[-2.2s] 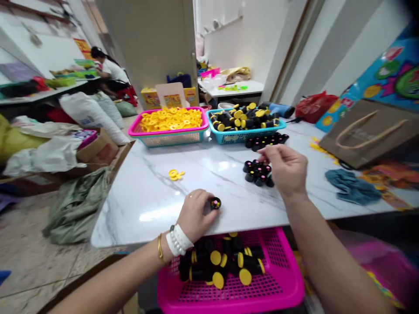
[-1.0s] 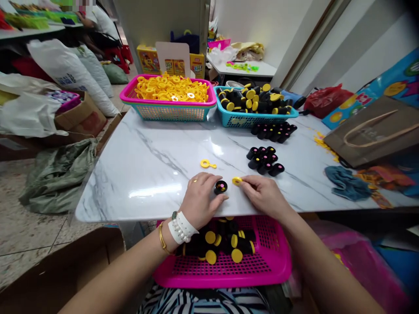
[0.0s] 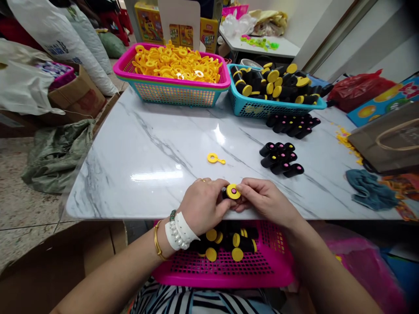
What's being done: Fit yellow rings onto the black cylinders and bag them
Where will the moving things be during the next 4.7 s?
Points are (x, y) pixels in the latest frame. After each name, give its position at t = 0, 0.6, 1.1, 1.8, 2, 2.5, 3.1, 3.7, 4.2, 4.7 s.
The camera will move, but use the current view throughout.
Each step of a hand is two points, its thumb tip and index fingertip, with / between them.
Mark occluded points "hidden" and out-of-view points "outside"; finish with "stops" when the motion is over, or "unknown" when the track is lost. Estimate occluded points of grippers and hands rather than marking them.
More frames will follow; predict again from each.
black cylinder: (226, 192) (228, 193) (231, 195) (231, 195) (230, 196) (230, 195) (232, 193) (242, 214) hidden hidden
yellow ring with tab: (212, 158) (212, 158) (212, 158) (212, 158) (212, 158) (212, 158) (212, 158) (212, 158) (232, 176) (283, 196)
left hand: (235, 201)/(232, 192) (234, 203)/(239, 197) (235, 202)/(230, 197) (239, 201)/(229, 199) (241, 194)/(233, 195) (237, 203)/(239, 196) (238, 205)/(237, 198) (233, 215)/(232, 201) (235, 176)/(236, 173) (272, 166)/(267, 153)
right hand: (235, 188)/(238, 201) (237, 187)/(237, 201) (236, 193)/(241, 202) (236, 189)/(242, 202) (236, 187)/(243, 202) (234, 195)/(237, 194) (252, 189)/(251, 195) (239, 225)/(241, 210) (263, 193)/(263, 183) (284, 193)/(281, 190)

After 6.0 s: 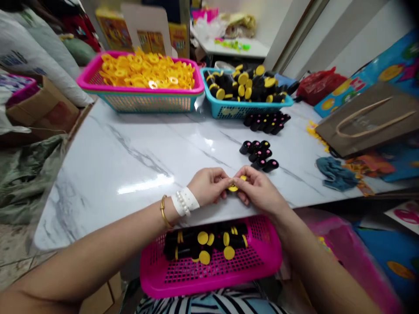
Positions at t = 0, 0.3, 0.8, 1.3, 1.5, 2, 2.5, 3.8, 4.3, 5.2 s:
black cylinder: (245, 147) (245, 147) (245, 147) (245, 147) (245, 147) (245, 147) (245, 147) (244, 142) (228, 172) (224, 178)
left hand: (235, 181)/(231, 186) (235, 194)/(233, 187) (236, 202)/(234, 196) (240, 181)/(235, 170) (229, 106)/(223, 95) (224, 91)/(220, 83) (217, 88)/(213, 77) (246, 153)/(245, 142) (230, 182)/(229, 164) unknown
right hand: (231, 178)/(236, 182) (245, 179)/(239, 176) (232, 188)/(233, 186) unknown

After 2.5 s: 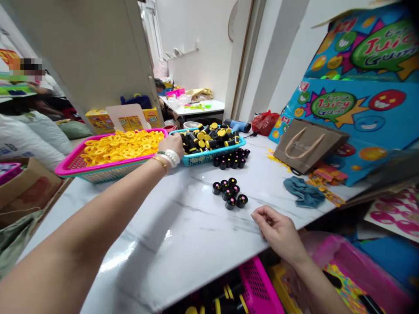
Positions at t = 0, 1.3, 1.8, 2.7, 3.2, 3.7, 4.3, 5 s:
black cylinder: (217, 188) (215, 187) (204, 222) (201, 230) stops
handful of yellow rings: hidden hidden hidden hidden hidden (109, 127) (106, 200) (108, 227)
yellow ring with tab: hidden hidden hidden hidden hidden (150, 193) (150, 193) (125, 294)
left hand: (182, 149)/(178, 142) (219, 196)/(217, 185) (209, 232)/(205, 212) unknown
right hand: (254, 214)/(254, 220) (260, 202)/(260, 198) (215, 218)/(216, 221) unknown

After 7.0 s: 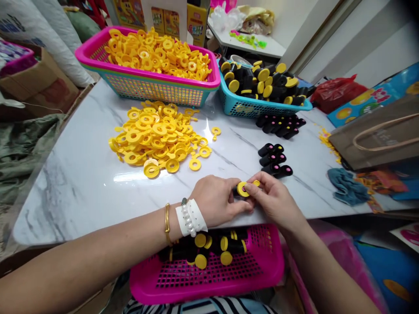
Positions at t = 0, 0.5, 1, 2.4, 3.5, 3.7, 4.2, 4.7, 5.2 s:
yellow ring with tab: (244, 189) (239, 180) (236, 179) hidden hidden hidden hidden hidden hidden
black cylinder: (268, 168) (268, 168) (268, 168) (268, 168) (267, 166) (264, 165) (226, 183) (227, 189) (226, 190)
yellow ring with tab: hidden hidden hidden hidden (268, 191) (254, 206) (251, 194) (249, 203) (231, 190)
left hand: (249, 200)/(243, 195) (248, 187)/(246, 186) (248, 178)/(246, 184) (213, 183)/(212, 164) (284, 177)/(261, 163) (270, 170)/(257, 164) (232, 194)/(228, 179) (231, 200)/(229, 186) (235, 203)/(224, 192)
right hand: (243, 183)/(248, 185) (244, 183)/(249, 182) (247, 186)/(249, 182) (236, 194)/(241, 190) (273, 208)/(265, 194) (257, 217)/(248, 201) (250, 197)/(248, 193) (250, 202)/(252, 202) (228, 179)/(236, 183)

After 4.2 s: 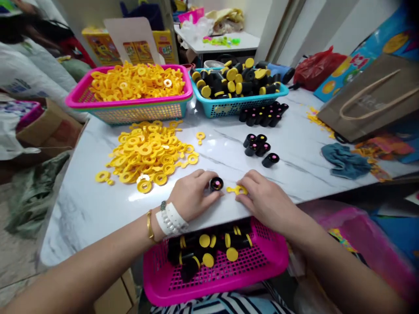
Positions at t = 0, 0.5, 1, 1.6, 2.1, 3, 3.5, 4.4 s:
black cylinder: (215, 184) (215, 189) (214, 191) (213, 190) (212, 195) (219, 239) hidden hidden
yellow ring with tab: (240, 189) (235, 199) (217, 190) (217, 186) (219, 192) hidden hidden hidden
black cylinder: (270, 160) (270, 160) (270, 160) (270, 160) (270, 160) (270, 160) (270, 160) (234, 167)
left hand: (220, 193)/(216, 179) (222, 199)/(218, 186) (225, 200)/(215, 192) (222, 191)/(217, 193) (223, 199)/(225, 195) (221, 235)/(212, 211) (178, 192)/(182, 191) (217, 194)/(213, 192)
right hand: (240, 193)/(238, 189) (235, 197)/(238, 197) (211, 180)/(222, 182) (213, 180)/(223, 182) (215, 188)/(223, 187) (226, 234)/(229, 228) (235, 213)/(237, 212) (233, 179)/(239, 164)

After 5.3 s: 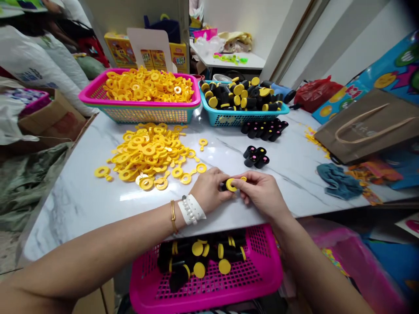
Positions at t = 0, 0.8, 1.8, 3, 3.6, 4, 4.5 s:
yellow ring with tab: (201, 167) (201, 167) (201, 167) (202, 168) (241, 175) (249, 205) (243, 195)
black cylinder: (249, 152) (249, 152) (249, 152) (249, 152) (249, 152) (250, 151) (236, 190)
left hand: (233, 193)/(235, 184) (237, 181)/(234, 188) (236, 197)/(234, 194) (202, 177)/(200, 179) (236, 157)/(234, 146) (245, 153)/(253, 147) (244, 199)/(244, 192)
right hand: (230, 180)/(230, 180) (230, 178)/(236, 183) (228, 186)/(228, 183) (233, 178)/(230, 168) (231, 206)/(238, 180) (254, 220)/(246, 210) (247, 190)/(246, 191)

